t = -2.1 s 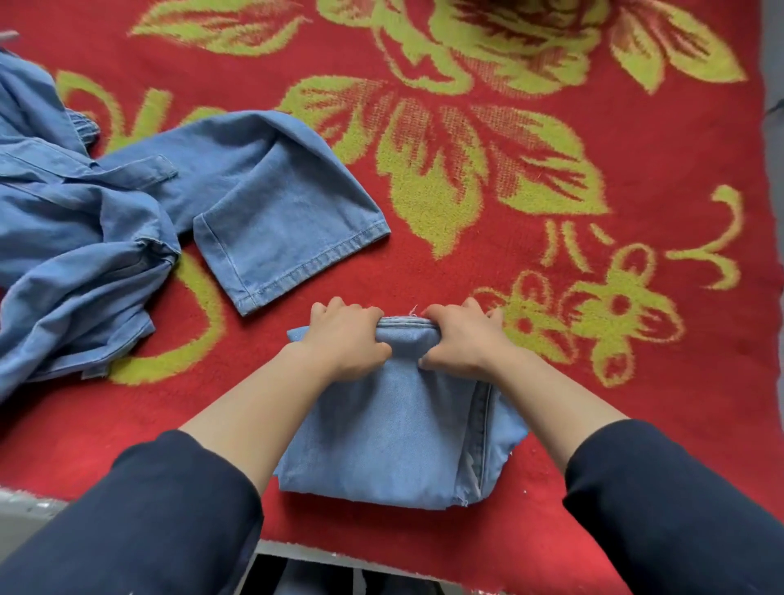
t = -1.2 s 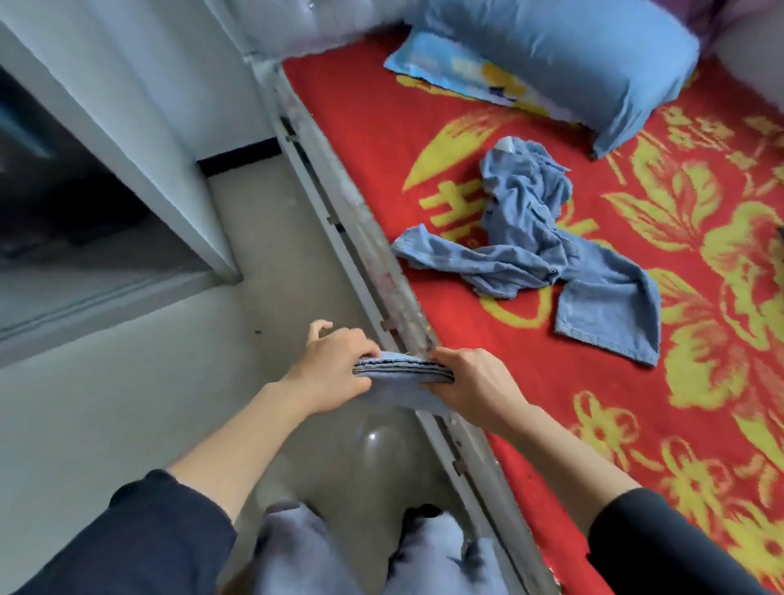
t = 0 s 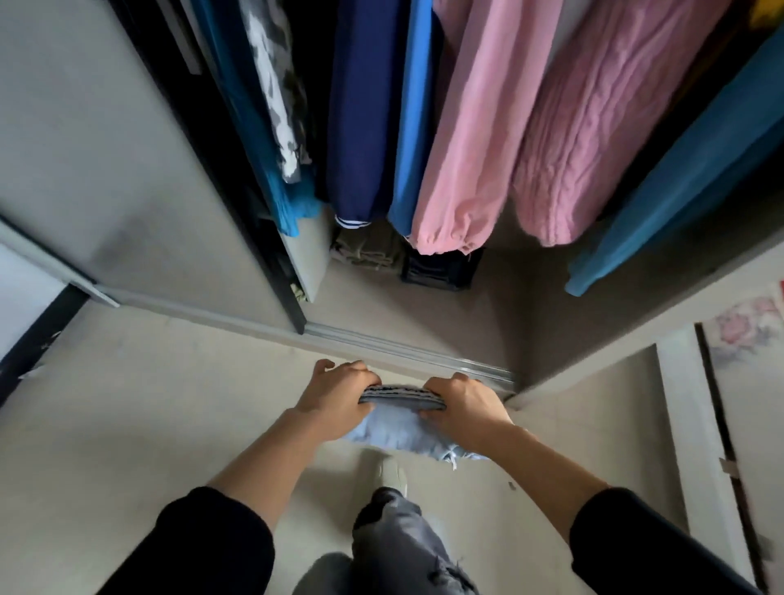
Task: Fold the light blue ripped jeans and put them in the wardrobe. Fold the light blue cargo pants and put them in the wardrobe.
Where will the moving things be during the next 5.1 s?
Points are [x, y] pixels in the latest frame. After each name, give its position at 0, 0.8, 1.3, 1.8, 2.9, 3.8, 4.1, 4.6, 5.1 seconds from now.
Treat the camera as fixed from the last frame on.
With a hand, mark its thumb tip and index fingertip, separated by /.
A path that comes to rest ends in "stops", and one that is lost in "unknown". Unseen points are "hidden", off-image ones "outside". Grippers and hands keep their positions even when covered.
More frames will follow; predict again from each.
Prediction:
light blue ripped jeans: [402, 422] [352, 288] [349, 302] [346, 294] [321, 268] hidden hidden hidden hidden
left hand: [368, 394]/[381, 383] [335, 282]/[343, 272] [326, 317]/[335, 315] [330, 320]/[333, 308] [480, 380]/[497, 374] outside outside outside outside
right hand: [420, 404]/[424, 396] [375, 295]/[374, 286] [368, 331]/[359, 320] [362, 322]/[357, 308] [506, 461]/[548, 442] outside outside outside outside

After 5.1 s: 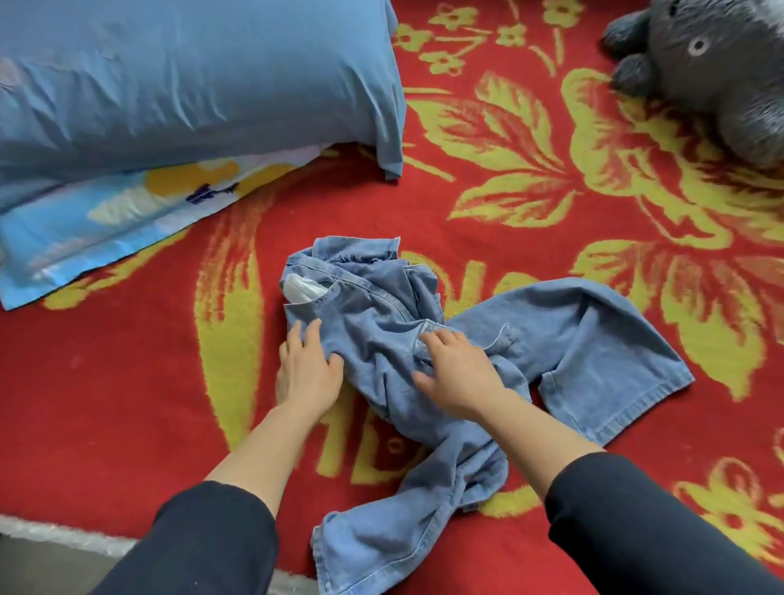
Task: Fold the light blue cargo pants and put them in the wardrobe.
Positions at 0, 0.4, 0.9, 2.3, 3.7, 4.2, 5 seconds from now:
light blue cargo pants: [429, 380] [422, 371] [435, 381] [466, 454] hidden hidden hidden
left hand: [332, 351]/[313, 316] [341, 353]/[332, 342] [339, 342]/[329, 343] outside/[391, 593] unknown
right hand: [413, 370]/[420, 337] [419, 367]/[421, 361] [479, 402]/[475, 399] [513, 457]/[520, 447] unknown

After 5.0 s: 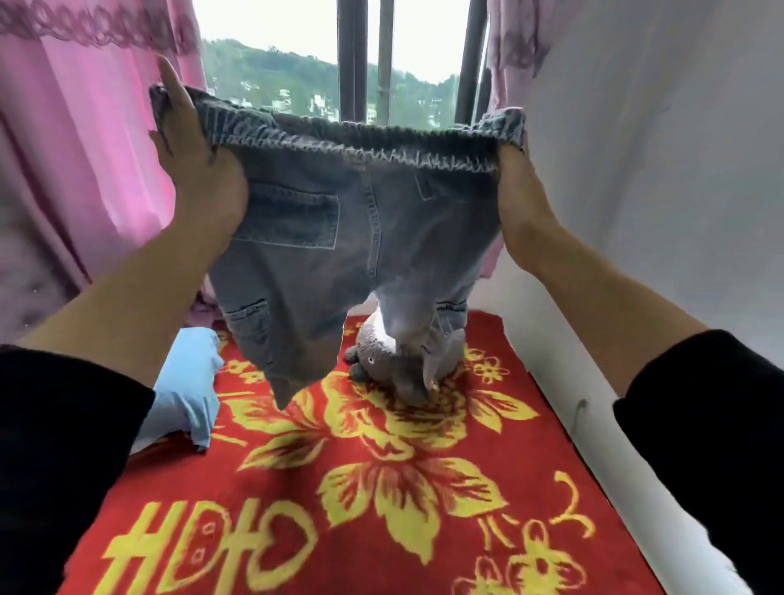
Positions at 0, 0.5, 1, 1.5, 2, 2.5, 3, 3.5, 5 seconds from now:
light blue cargo pants: [355, 245] outside outside outside outside outside outside outside outside
left hand: [205, 171]/[154, 71] outside/[212, 530] outside outside outside outside outside outside [322, 592]/[320, 565]
right hand: [501, 131]/[466, 137] [520, 528]/[484, 518] outside outside outside outside outside outside [400, 525]/[406, 528]

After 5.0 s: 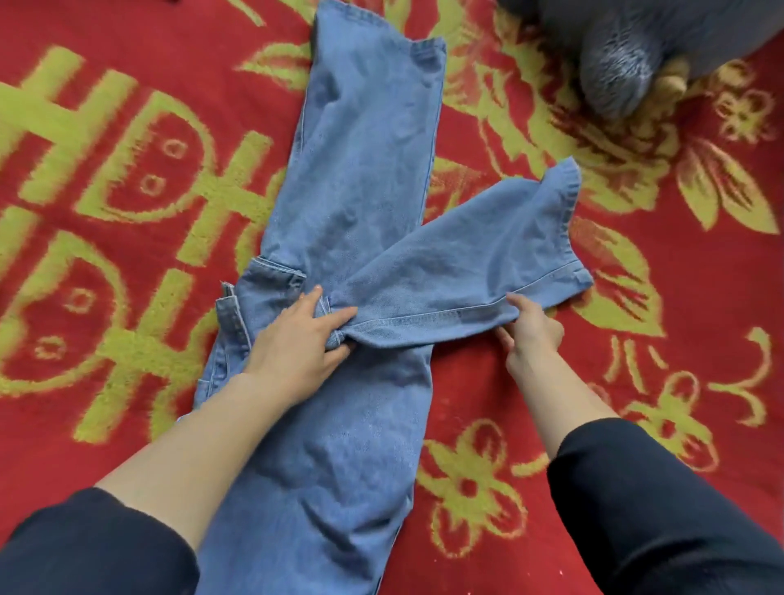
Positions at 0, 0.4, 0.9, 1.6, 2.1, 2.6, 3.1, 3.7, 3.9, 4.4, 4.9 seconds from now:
light blue cargo pants: [343, 356] [346, 299] [332, 297] [303, 399] [294, 457] outside outside outside [297, 469] [330, 339] [328, 324]
left hand: [351, 337]/[356, 297] [290, 249]/[294, 265] [259, 249]/[260, 262] [245, 422]/[239, 394] outside outside outside [124, 491]/[140, 489] [194, 302]/[207, 299] [269, 135]/[273, 129] [303, 308]/[323, 253]
right hand: [501, 298]/[510, 307] [477, 59]/[489, 66] [319, 175]/[328, 138] [343, 462]/[370, 394] outside outside outside [429, 496]/[425, 517] [441, 326]/[433, 335] [416, 194]/[427, 178] [361, 352]/[368, 297]

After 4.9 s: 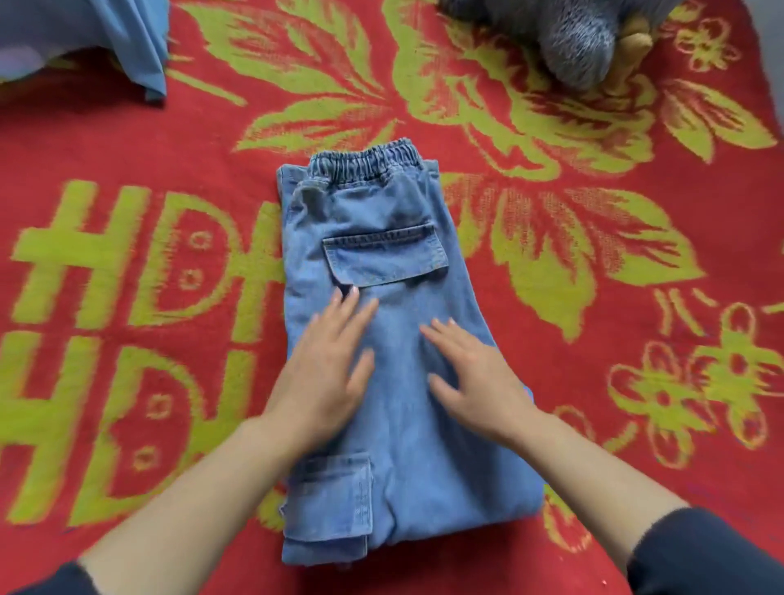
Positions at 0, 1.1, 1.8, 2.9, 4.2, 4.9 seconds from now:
light blue cargo pants: [398, 362] [398, 362] [442, 510] [415, 453] [436, 582] outside
left hand: [370, 352]/[373, 296] [350, 530]/[366, 455] outside [327, 396]/[338, 365] [374, 561]/[329, 521] outside
right hand: [432, 377]/[421, 323] [495, 519]/[457, 456] [541, 579]/[571, 590] [456, 336]/[455, 316] [437, 508]/[436, 466] outside

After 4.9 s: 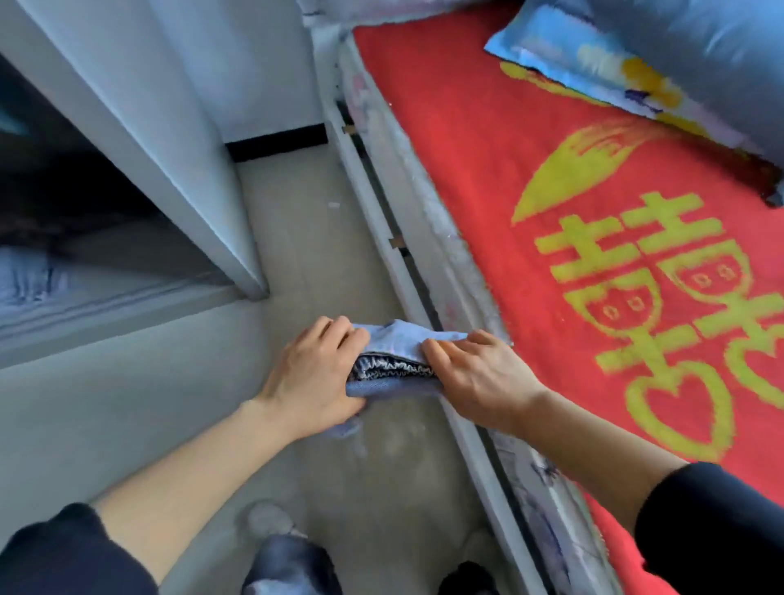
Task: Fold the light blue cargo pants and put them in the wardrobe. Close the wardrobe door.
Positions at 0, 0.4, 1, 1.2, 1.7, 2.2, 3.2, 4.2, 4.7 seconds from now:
light blue cargo pants: [394, 366] [78, 387] [14, 318] [22, 288] [63, 242] [101, 256] outside hidden hidden
left hand: [352, 408]/[350, 357] [38, 457]/[31, 413] outside outside [36, 248]/[17, 229] [71, 298]/[76, 277] outside unknown
right hand: [456, 375]/[444, 355] [169, 359]/[134, 343] [68, 291]/[37, 284] [65, 268]/[36, 259] [90, 234]/[67, 219] [144, 280]/[126, 265] outside unknown

